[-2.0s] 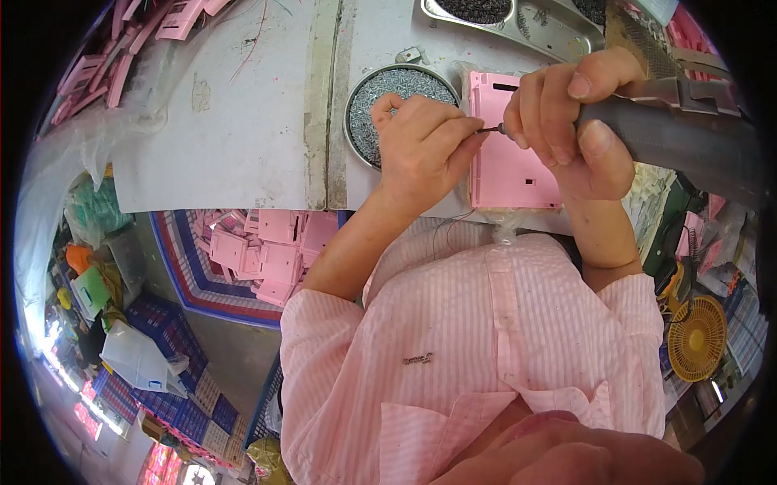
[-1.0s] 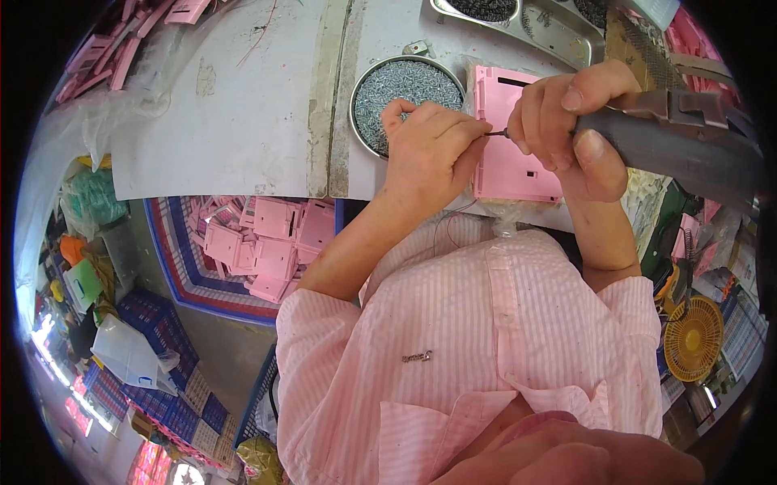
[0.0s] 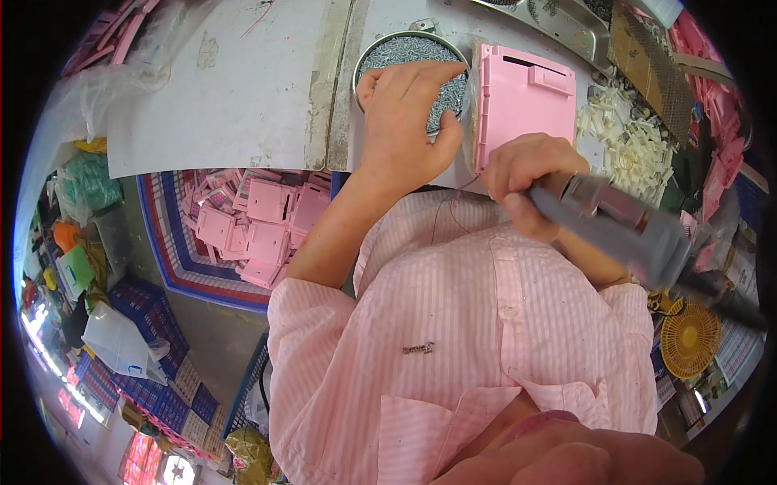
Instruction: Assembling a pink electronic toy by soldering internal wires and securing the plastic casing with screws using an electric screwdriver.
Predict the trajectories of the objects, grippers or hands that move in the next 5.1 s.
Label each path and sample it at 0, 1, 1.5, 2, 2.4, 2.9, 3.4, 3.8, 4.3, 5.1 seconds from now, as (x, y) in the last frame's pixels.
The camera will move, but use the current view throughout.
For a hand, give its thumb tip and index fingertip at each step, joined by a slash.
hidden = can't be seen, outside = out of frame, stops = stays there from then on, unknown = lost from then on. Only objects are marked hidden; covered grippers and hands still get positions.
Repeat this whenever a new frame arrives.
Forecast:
grey electric screwdriver: (613, 226) (721, 167) (718, 125) hidden hidden hidden (576, 36) stops
open pink casing with circuit board: hidden hidden hidden (526, 56) (525, 122) (522, 114) (512, 110) stops
left hand: (444, 116)/(461, 74) (151, 164)/(119, 166) unknown
right hand: (500, 202)/(518, 187) (712, 205)/(678, 107) (695, 137)/(727, 133) (622, 82)/(557, 37) (566, 111)/(566, 118) (576, 166)/(574, 152) (555, 75)/(558, 78) (559, 219)/(564, 217) (560, 167)/(555, 165) (547, 176)/(545, 149)

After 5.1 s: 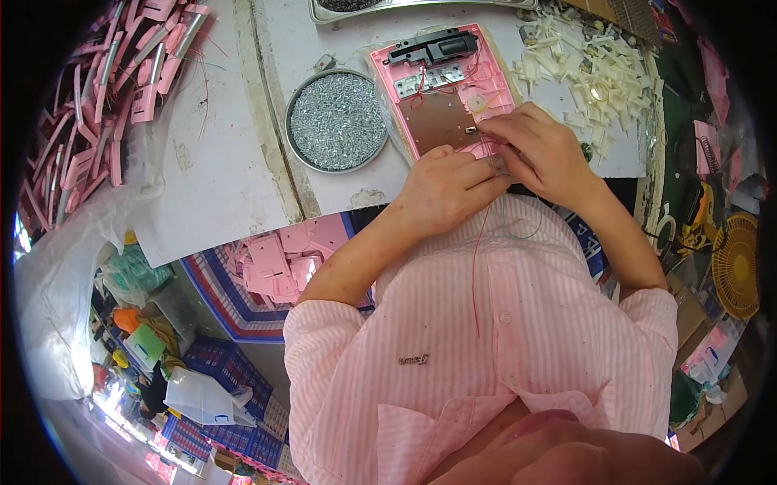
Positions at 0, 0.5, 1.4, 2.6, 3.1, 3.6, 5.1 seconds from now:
open pink casing with circuit board: (444, 97) (446, 97) (444, 94) (444, 98) (443, 98) (452, 100) (459, 91)
left hand: (492, 192)/(507, 184) (477, 188)/(486, 179) (433, 182)/(430, 169) (433, 180)/(448, 161) (430, 182)/(446, 164) (430, 179)/(451, 161) (498, 112)/(504, 118)
right hand: (505, 147)/(487, 122) (507, 167)/(482, 144) (457, 182)/(460, 168) (507, 138)/(509, 123) (499, 140)/(504, 128) (554, 128)/(559, 106) (547, 121)/(537, 88)

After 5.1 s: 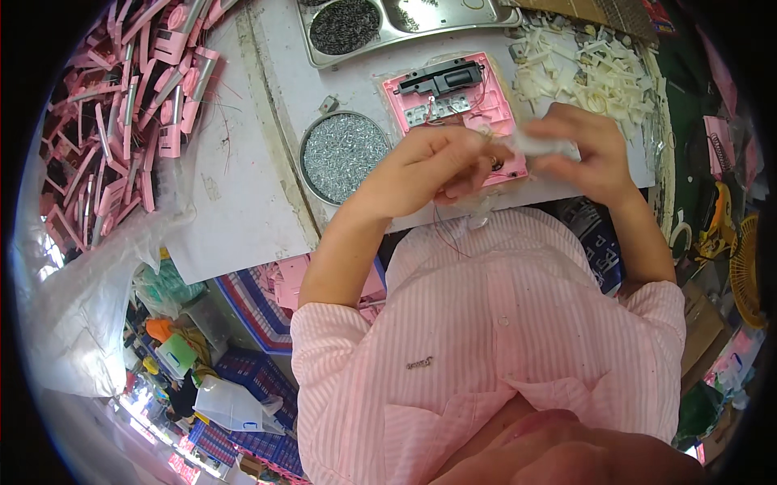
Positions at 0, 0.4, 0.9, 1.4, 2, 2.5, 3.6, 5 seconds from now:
white plastic latch with spring: (534, 144) (558, 100) (551, 103) (505, 129) (496, 130) (493, 133) hidden hidden
yellow rubber band: hidden hidden hidden hidden (495, 156) (495, 164) (566, 104) (597, 104)
left hand: (485, 145)/(495, 147) (491, 143)/(480, 136) (503, 138)/(494, 135) (480, 181)/(480, 170) (480, 173)/(484, 153) (474, 167)/(476, 137) (555, 112)/(557, 97) (562, 138)/(570, 126)
right hand: (537, 146)/(523, 114) (567, 115)/(555, 88) (558, 121)/(552, 94) (524, 138)/(514, 116) (508, 138)/(499, 122) (501, 166)/(499, 150) (565, 108)/(559, 90) (587, 180)/(584, 156)

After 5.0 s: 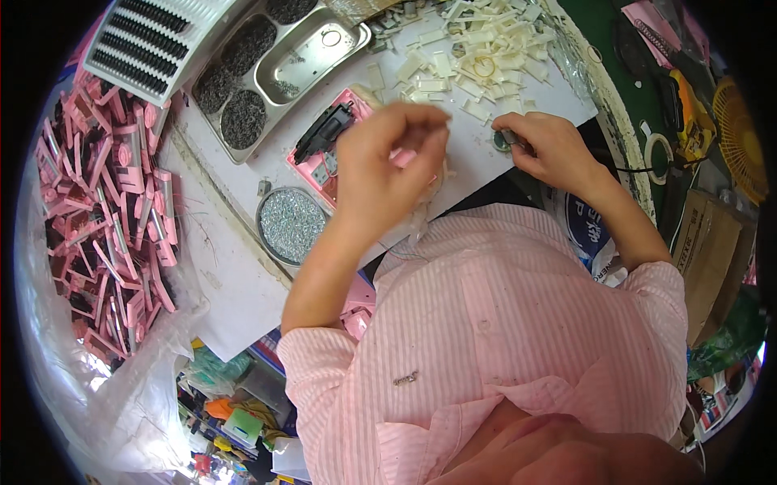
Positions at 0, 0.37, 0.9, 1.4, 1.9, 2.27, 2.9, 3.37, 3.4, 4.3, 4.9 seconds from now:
small silver motor: (507, 135) (492, 139) (444, 173) (435, 180) (421, 195) (422, 196) (413, 200) (416, 176) (415, 177) (423, 122) (431, 117)
left hand: (437, 132)/(439, 115) (443, 200)/(439, 183) (442, 199)/(419, 174) (428, 194)/(409, 179) (416, 210)/(412, 205) (413, 209)/(403, 199) (407, 201)/(401, 192) (358, 155)/(351, 152) (360, 148)/(351, 146) (360, 154)/(351, 148) (377, 136)/(373, 139)
right hand: (516, 146)/(500, 124) (495, 163)/(477, 129) (453, 189)/(432, 156) (443, 189)/(426, 156) (446, 205)/(422, 191) (445, 204)/(421, 182) (434, 209)/(411, 190) (438, 178)/(419, 168) (438, 177)/(419, 167) (436, 129)/(420, 112) (443, 125)/(424, 104)

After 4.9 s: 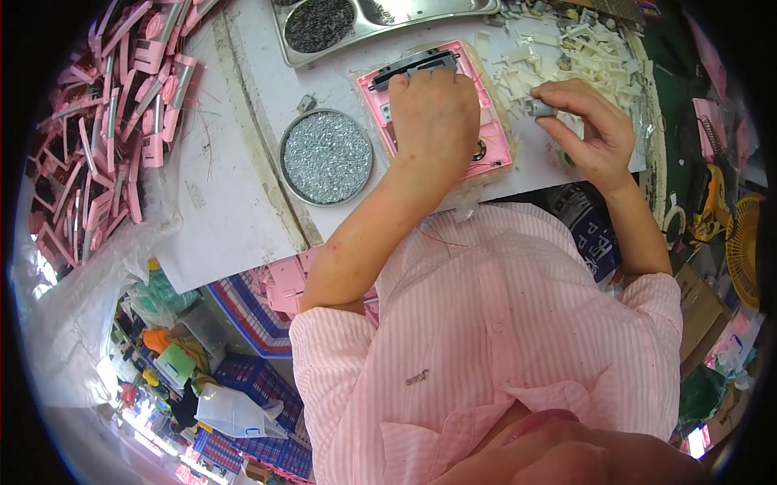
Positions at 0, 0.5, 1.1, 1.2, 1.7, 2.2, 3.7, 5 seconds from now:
small silver motor: (540, 108) (524, 124) (479, 102) (472, 97) (468, 88) (448, 93) (470, 86) (470, 86)
black soldering iron: hidden hidden hidden hidden hidden hidden (707, 146) (564, 140)
left hand: (463, 99)/(458, 100) (456, 122)/(451, 106) (422, 129)/(417, 124) (418, 130)/(414, 125) (414, 119)/(410, 116) (424, 101)/(412, 79) (447, 111)/(446, 106) (458, 104)/(455, 94)
right hand: (543, 120)/(541, 93) (531, 137)/(528, 110) (491, 111)/(482, 89) (483, 104)/(476, 84) (478, 94)/(471, 75) (453, 103)/(447, 91) (709, 167)/(709, 166) (550, 143)/(555, 124)

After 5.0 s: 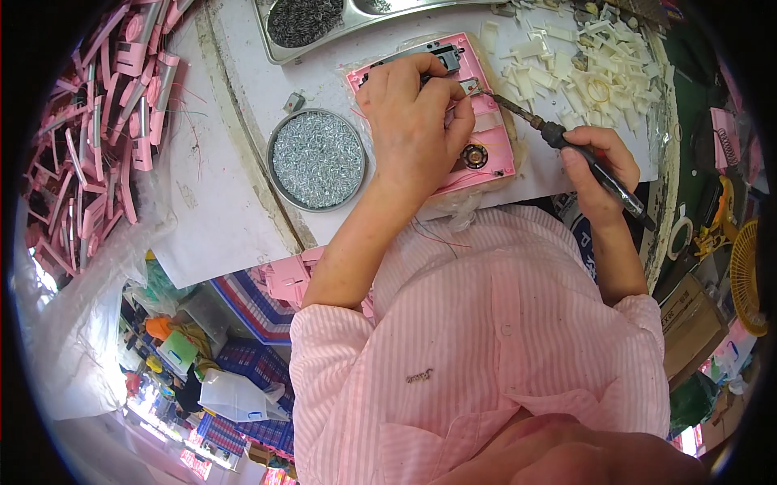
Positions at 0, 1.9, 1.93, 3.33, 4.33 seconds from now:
black soldering iron: (575, 150) (571, 144) (570, 144) (576, 143) (598, 139)
left hand: (460, 103)/(456, 94) (466, 101)/(460, 91) (467, 101)/(460, 90) (466, 99)/(462, 87) (398, 126)/(380, 108)
right hand: (560, 153)/(567, 132) (556, 146)/(564, 126) (554, 146)/(563, 125) (558, 146)/(568, 126) (585, 137)/(593, 121)

